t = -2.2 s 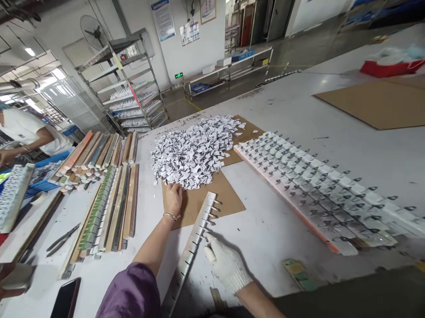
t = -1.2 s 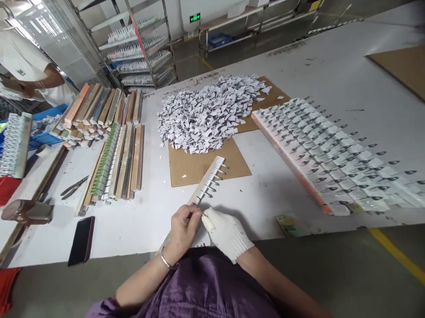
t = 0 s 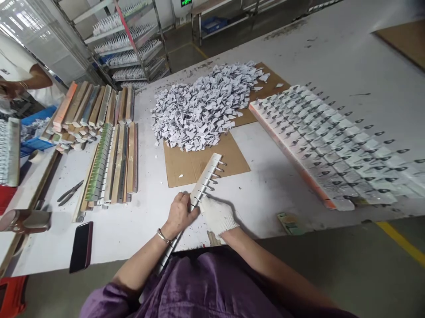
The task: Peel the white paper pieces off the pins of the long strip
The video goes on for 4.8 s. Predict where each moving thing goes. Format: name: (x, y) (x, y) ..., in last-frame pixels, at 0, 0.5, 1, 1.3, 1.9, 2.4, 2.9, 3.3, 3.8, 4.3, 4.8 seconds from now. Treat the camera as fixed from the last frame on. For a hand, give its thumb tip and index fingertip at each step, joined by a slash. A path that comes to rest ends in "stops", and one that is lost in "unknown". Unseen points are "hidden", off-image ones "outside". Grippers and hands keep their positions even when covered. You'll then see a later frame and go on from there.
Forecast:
long strip with metal pins: (190, 210) (192, 209) (192, 202) stops
small white piece: hidden hidden hidden hidden (192, 187) (199, 184) (201, 211) (198, 212) (202, 214) (202, 196) (201, 197)
small white piece: hidden hidden hidden hidden hidden (181, 179) (172, 172) stops
left hand: (195, 208)/(193, 200) (197, 208)/(195, 203) (192, 162)/(192, 158) (188, 147)/(190, 145) (187, 184)/(187, 188) (179, 181)/(179, 178) (198, 210)/(201, 214) (197, 208)/(197, 216) (199, 211)/(200, 217) (195, 204)/(193, 194) (196, 205)/(194, 195)
right hand: (204, 204)/(204, 205) (209, 207)/(211, 211) (216, 206)/(213, 206) (215, 205)/(213, 206) (208, 195)/(204, 183) (205, 190)/(200, 189) (205, 214)/(203, 216) (204, 214)/(204, 222) (206, 214)/(207, 224) (207, 201)/(207, 204) (205, 201)/(204, 202)

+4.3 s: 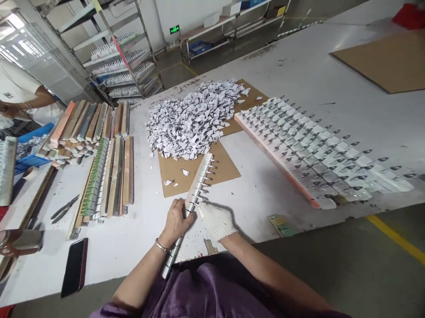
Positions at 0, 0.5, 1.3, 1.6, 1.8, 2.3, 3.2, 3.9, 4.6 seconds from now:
small white piece: (168, 183) (168, 183) (166, 182) (176, 185) (196, 209) (195, 223) (199, 230) (197, 217) (195, 215)
left hand: (191, 214)/(188, 204) (192, 215)/(190, 204) (168, 183)/(170, 180) (174, 187)/(177, 189) (195, 212)/(193, 218) (192, 221)/(189, 220) (195, 225)/(196, 230) (191, 221)/(188, 210) (192, 222)/(188, 209)
right hand: (202, 210)/(203, 213) (200, 210)/(200, 211) (216, 216)/(213, 219) (215, 215)/(210, 212) (202, 221)/(196, 207) (196, 224)/(195, 222) (204, 231)/(203, 237) (202, 221)/(203, 224) (201, 219)/(199, 220)

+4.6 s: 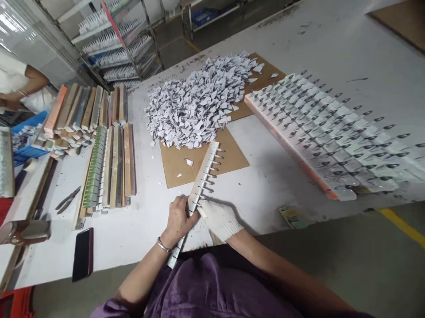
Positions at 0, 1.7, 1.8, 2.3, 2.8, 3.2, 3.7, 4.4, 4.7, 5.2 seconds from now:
long strip with metal pins: (193, 202) (199, 202) (199, 202) (192, 204) (193, 203) (198, 192) (198, 194) (198, 197) (198, 197) (198, 191)
small white piece: (189, 163) (199, 224) (203, 221) (197, 215) (196, 215) hidden hidden hidden hidden hidden
small white piece: hidden hidden hidden hidden hidden hidden (185, 156) (196, 232) (201, 232) (202, 202)
left hand: (196, 213)/(192, 199) (197, 218)/(193, 217) (196, 219)/(193, 216) (191, 222)/(190, 216) (192, 223)/(191, 212) (191, 176)/(190, 168) (184, 157)/(182, 160) (193, 231)/(190, 236) (198, 229)/(197, 235) (187, 201)/(191, 203)
right hand: (205, 209)/(203, 209) (202, 226)/(208, 221) (198, 227)/(203, 223) (204, 219)/(204, 219) (202, 216)/(201, 218) (206, 207)/(202, 194) (209, 204)/(203, 194) (200, 232)/(202, 238) (206, 232)/(211, 244) (206, 209)/(208, 212)

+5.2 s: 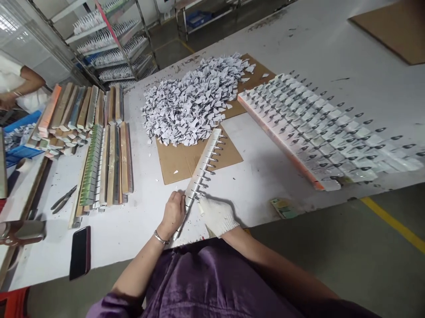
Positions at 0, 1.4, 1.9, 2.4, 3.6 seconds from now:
long strip with metal pins: (194, 186) (196, 187) (198, 184) (194, 195) (194, 195)
small white piece: hidden hidden (182, 150) (190, 211) (200, 226)
left hand: (184, 197)/(188, 199) (181, 161)/(183, 160) (185, 149)/(185, 152) (186, 208)/(187, 210) (195, 223)/(196, 222)
right hand: (202, 204)/(204, 208) (200, 206)/(194, 201) (202, 198)/(197, 195) (195, 211)/(189, 206) (203, 225)/(206, 233)

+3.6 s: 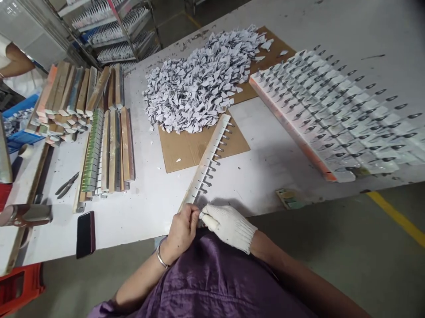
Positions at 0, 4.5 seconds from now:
right hand: (204, 212)/(207, 220) (192, 210)/(193, 210)

